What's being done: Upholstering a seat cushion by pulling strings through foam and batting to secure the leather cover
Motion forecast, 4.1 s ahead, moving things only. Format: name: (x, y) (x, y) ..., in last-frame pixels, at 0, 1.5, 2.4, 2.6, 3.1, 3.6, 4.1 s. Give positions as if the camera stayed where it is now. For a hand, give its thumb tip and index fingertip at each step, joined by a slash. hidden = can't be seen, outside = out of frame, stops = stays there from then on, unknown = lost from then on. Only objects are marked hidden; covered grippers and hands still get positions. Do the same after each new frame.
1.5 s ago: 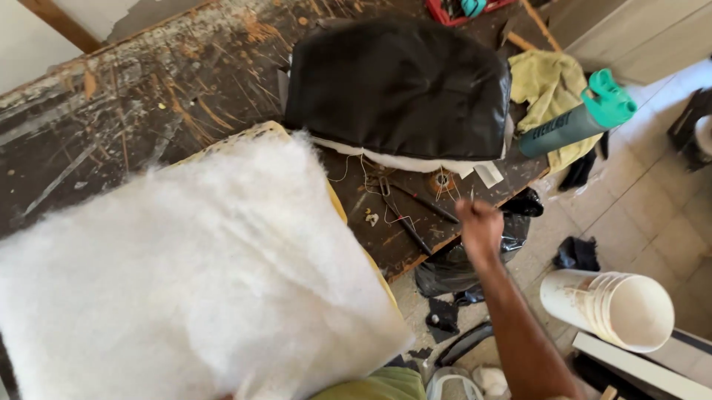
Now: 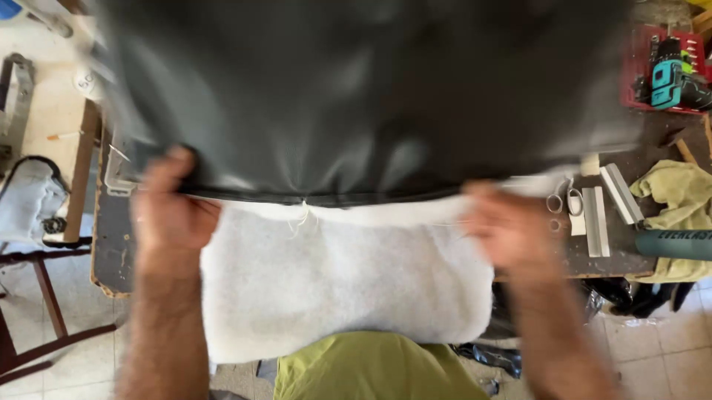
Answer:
black leather cushion cover: (356, 100) (345, 138) stops
long upholstery needle: (451, 226) (465, 309) (378, 291) (361, 288) (368, 275) (368, 277) (385, 278)
white tufting string: hidden (410, 257) (403, 256) (411, 243) (409, 249) (411, 244) (411, 252)
left hand: (189, 154)/(193, 138) (418, 315)/(421, 309) (364, 256)/(368, 263) (392, 266)/(407, 260) (399, 251)/(388, 267) (391, 250)/(384, 267) (383, 265)/(399, 260)
right hand: (488, 202)/(489, 202) (489, 304)/(497, 330) (411, 283)/(399, 272) (403, 283)/(402, 285) (410, 272)/(417, 269) (397, 269)/(396, 266) (405, 272)/(404, 269)

